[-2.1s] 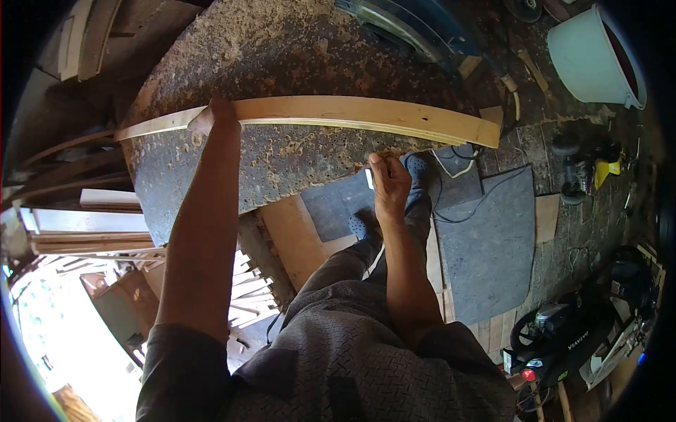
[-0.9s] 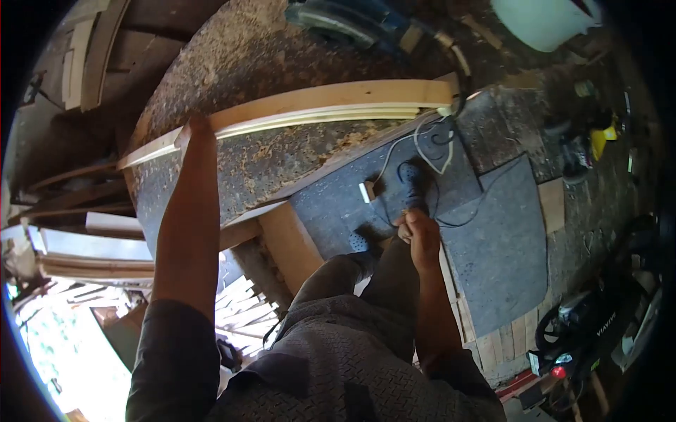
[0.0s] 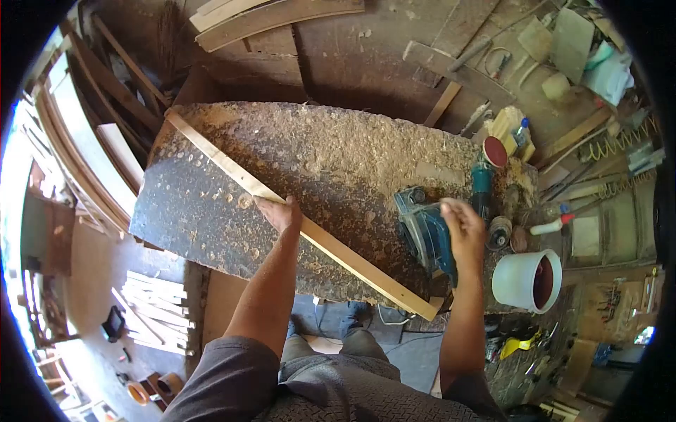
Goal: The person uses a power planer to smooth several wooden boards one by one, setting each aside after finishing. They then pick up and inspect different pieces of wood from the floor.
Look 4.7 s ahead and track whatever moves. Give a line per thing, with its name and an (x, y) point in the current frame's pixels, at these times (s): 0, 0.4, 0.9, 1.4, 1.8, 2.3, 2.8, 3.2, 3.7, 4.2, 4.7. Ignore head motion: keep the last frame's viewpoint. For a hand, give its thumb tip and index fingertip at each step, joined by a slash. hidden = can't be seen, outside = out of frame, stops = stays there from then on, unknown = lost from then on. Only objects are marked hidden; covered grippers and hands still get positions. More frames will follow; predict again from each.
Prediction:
blue electric hand planer: (426, 234) (424, 232) (455, 293) (440, 324) (405, 298) (340, 246) (268, 192) (244, 175) (214, 146) (186, 120) (182, 113)
long curved wooden board: (299, 220) (301, 222) (306, 226) (304, 224) (300, 223) (259, 192) (213, 170) (213, 170) (213, 170) (226, 157) (227, 148)
left hand: (289, 198)/(253, 197) (290, 200)/(255, 199) (286, 195)/(253, 194) (287, 196)/(253, 195) (289, 195)/(254, 194) (274, 189)/(255, 189) (285, 258)/(291, 254) (341, 299)/(347, 300) (224, 246)/(215, 231) (278, 206)/(280, 183) (274, 202)/(279, 188)
right hand: (443, 207)/(451, 190) (427, 221)/(433, 233) (467, 312)/(474, 314) (452, 344)/(460, 337) (409, 318)/(419, 311) (329, 256)/(345, 258) (239, 186)/(261, 197) (212, 163)/(230, 168) (186, 133)/(203, 138) (162, 108)/(174, 109) (159, 100)/(170, 101)

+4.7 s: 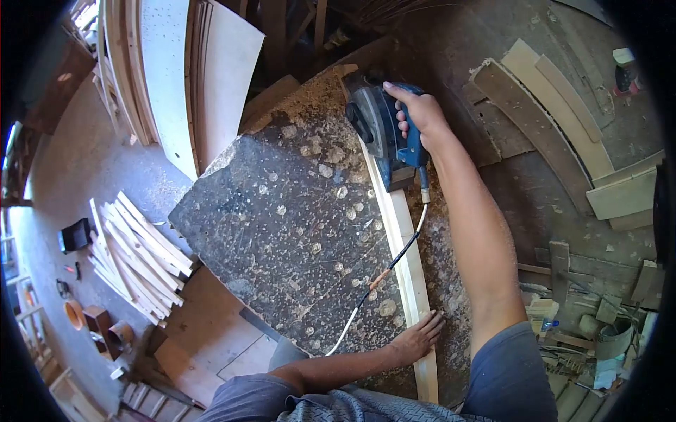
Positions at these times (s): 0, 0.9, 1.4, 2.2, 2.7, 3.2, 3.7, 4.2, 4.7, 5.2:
blue electric hand planer: (384, 127) (439, 265) (452, 254) (442, 246) (434, 229) (438, 235) (406, 209) (400, 189) (382, 152) (384, 152)
long curved wooden board: (404, 230) (393, 208) (395, 212) (393, 228) (396, 231) (407, 258) (415, 297) (412, 281) (406, 258) (405, 253)
left hand: (431, 349)/(437, 331) (419, 384)/(425, 378) (423, 383)/(427, 378) (427, 375)/(431, 371) (433, 373)/(436, 368) (431, 371)/(434, 367) (430, 374)/(432, 371) (429, 374)/(430, 372) (430, 374)/(431, 372) (433, 372)/(436, 369)
right hand: (386, 86)/(401, 109) (480, 263)/(457, 263) (487, 267)/(467, 265) (474, 266)/(457, 263) (470, 249)/(457, 241) (470, 250)/(461, 252) (421, 205)/(422, 223) (411, 177)/(415, 200) (388, 120)/(397, 153) (392, 106)/(399, 139)

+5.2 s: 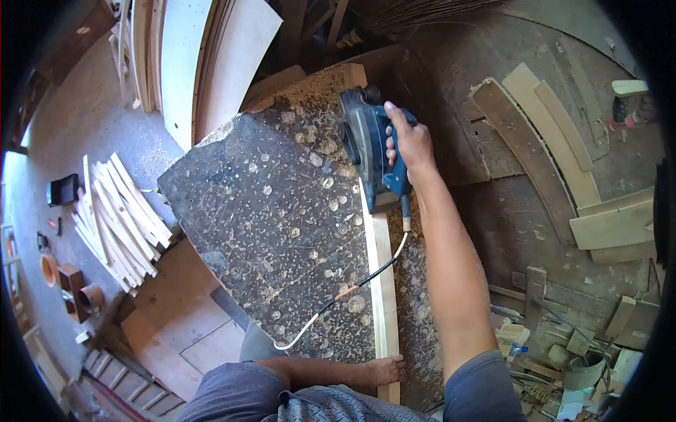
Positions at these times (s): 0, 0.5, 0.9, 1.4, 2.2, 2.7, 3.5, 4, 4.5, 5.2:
blue electric hand planer: (374, 146) (394, 231) (405, 308) (411, 390) outside outside outside outside outside (402, 420)
long curved wooden board: (381, 253) (386, 300) (392, 360) (398, 367) (374, 384) (319, 332) (288, 345) (293, 337) stops
long curved wooden board: (356, 75) (356, 75) (356, 75) (356, 75) (356, 75) (356, 75) (356, 75) (377, 328) (382, 341) (390, 353)
left hand: (395, 377)/(398, 375) (386, 380)/(401, 374) (380, 412)/(391, 406) (349, 378)/(351, 373) (383, 371)/(369, 360) (329, 290)/(309, 275) (302, 310)/(280, 297) (398, 353)/(399, 329) stops
right hand: (388, 104)/(390, 136) (412, 208)/(413, 227) (423, 296)/(420, 311) (428, 386)/(422, 388) outside outside outside outside outside outside/(403, 418)

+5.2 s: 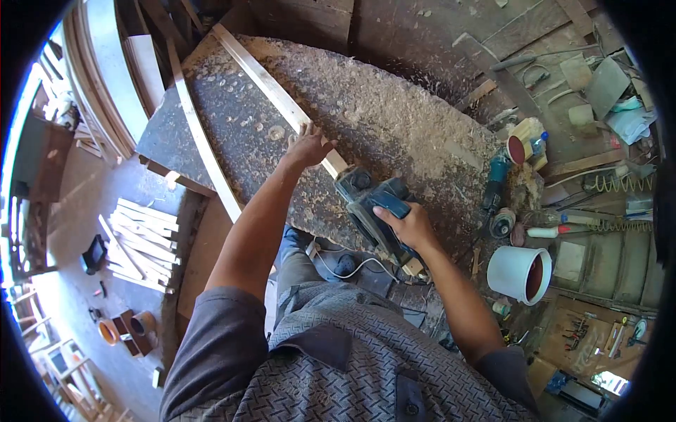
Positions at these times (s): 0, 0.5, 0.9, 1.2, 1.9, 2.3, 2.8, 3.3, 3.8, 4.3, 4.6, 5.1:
blue electric hand planer: (375, 209) (348, 174) (327, 151) (306, 127) (254, 71) (248, 62) (272, 101) (246, 72) (220, 46) (232, 58) (397, 199) (486, 338)
long curved wooden board: (203, 146) (203, 146) (203, 146) (202, 156) (183, 155) stops
long curved wooden board: (320, 148) (299, 125) (257, 88) (257, 88) (257, 88) (261, 92) (310, 158) (265, 106) (264, 93) (242, 104) (266, 143) (355, 216)
long curved wooden board: (320, 157) (320, 157) (320, 157) (320, 157) (320, 157) (317, 139) (355, 195) (320, 151) (307, 128) (313, 132) (328, 154) (345, 178)
left hand: (334, 143)/(316, 126) (332, 153)/(327, 135) (298, 142)/(294, 113) (231, 202)/(215, 182) (328, 192)/(328, 190) (324, 153)/(336, 141) (369, 221)/(377, 209) (347, 189)/(350, 163) (339, 187)/(348, 161) (325, 188)/(336, 164) (313, 176)/(305, 161) (352, 174)/(310, 163)
right hand: (377, 211)/(386, 214) (341, 165)/(355, 173) (319, 137)/(340, 156) (294, 110)/(320, 126) (244, 51)/(263, 67) (237, 46)/(253, 53) (268, 87)/(287, 102) (238, 55)/(254, 63) (210, 28)/(224, 33) (232, 42)/(242, 51) (407, 190)/(416, 207) (500, 336)/(496, 345)

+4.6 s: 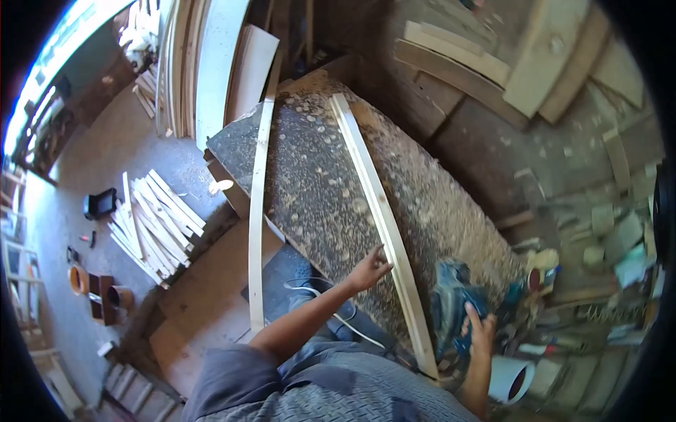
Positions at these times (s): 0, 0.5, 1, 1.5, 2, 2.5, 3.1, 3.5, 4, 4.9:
blue electric hand planer: (459, 308) outside outside (454, 419) (442, 410) (442, 375) (430, 327) (414, 273) (395, 221) (354, 115)
long curved wooden board: (391, 234) (402, 282) (382, 276) hidden hidden hidden hidden (381, 249) stops
long curved wooden board: (383, 237) (410, 288) (395, 281) (395, 294) (391, 286) (394, 272) (397, 253) (390, 217) (408, 278) (374, 188)
left hand: (391, 265)/(383, 247) (417, 272)/(386, 250) (398, 252)/(380, 237) (403, 240)/(383, 218) (397, 231)/(384, 207) unknown
right hand: (470, 304)/(470, 317) outside outside outside outside/(445, 421) (442, 393)/(442, 389) (432, 336)/(433, 336) (412, 264)/(418, 275) (391, 198)/(403, 221) (352, 95)/(362, 114)

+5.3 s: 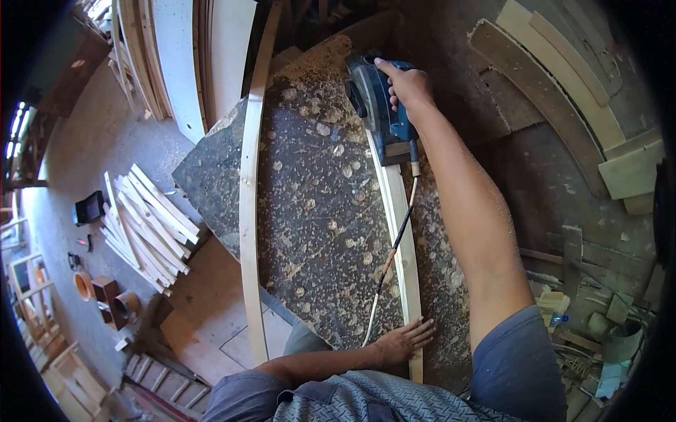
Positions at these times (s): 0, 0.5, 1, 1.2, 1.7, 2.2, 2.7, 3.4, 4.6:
blue electric hand planer: (380, 105) (384, 108) (472, 403) outside outside outside outside outside outside
long curved wooden board: (399, 287) (399, 287) (399, 287) (399, 287) (399, 287) (399, 287) (399, 287) (400, 318) (408, 325)
long curved wooden board: (401, 238) (395, 209) (407, 273) (408, 302) (340, 293) (315, 312) (291, 333) (266, 286) (266, 286)
right hand: (376, 63)/(390, 85) (386, 62)/(399, 89) (474, 403)/(474, 407) outside/(471, 421) outside outside outside outside outside

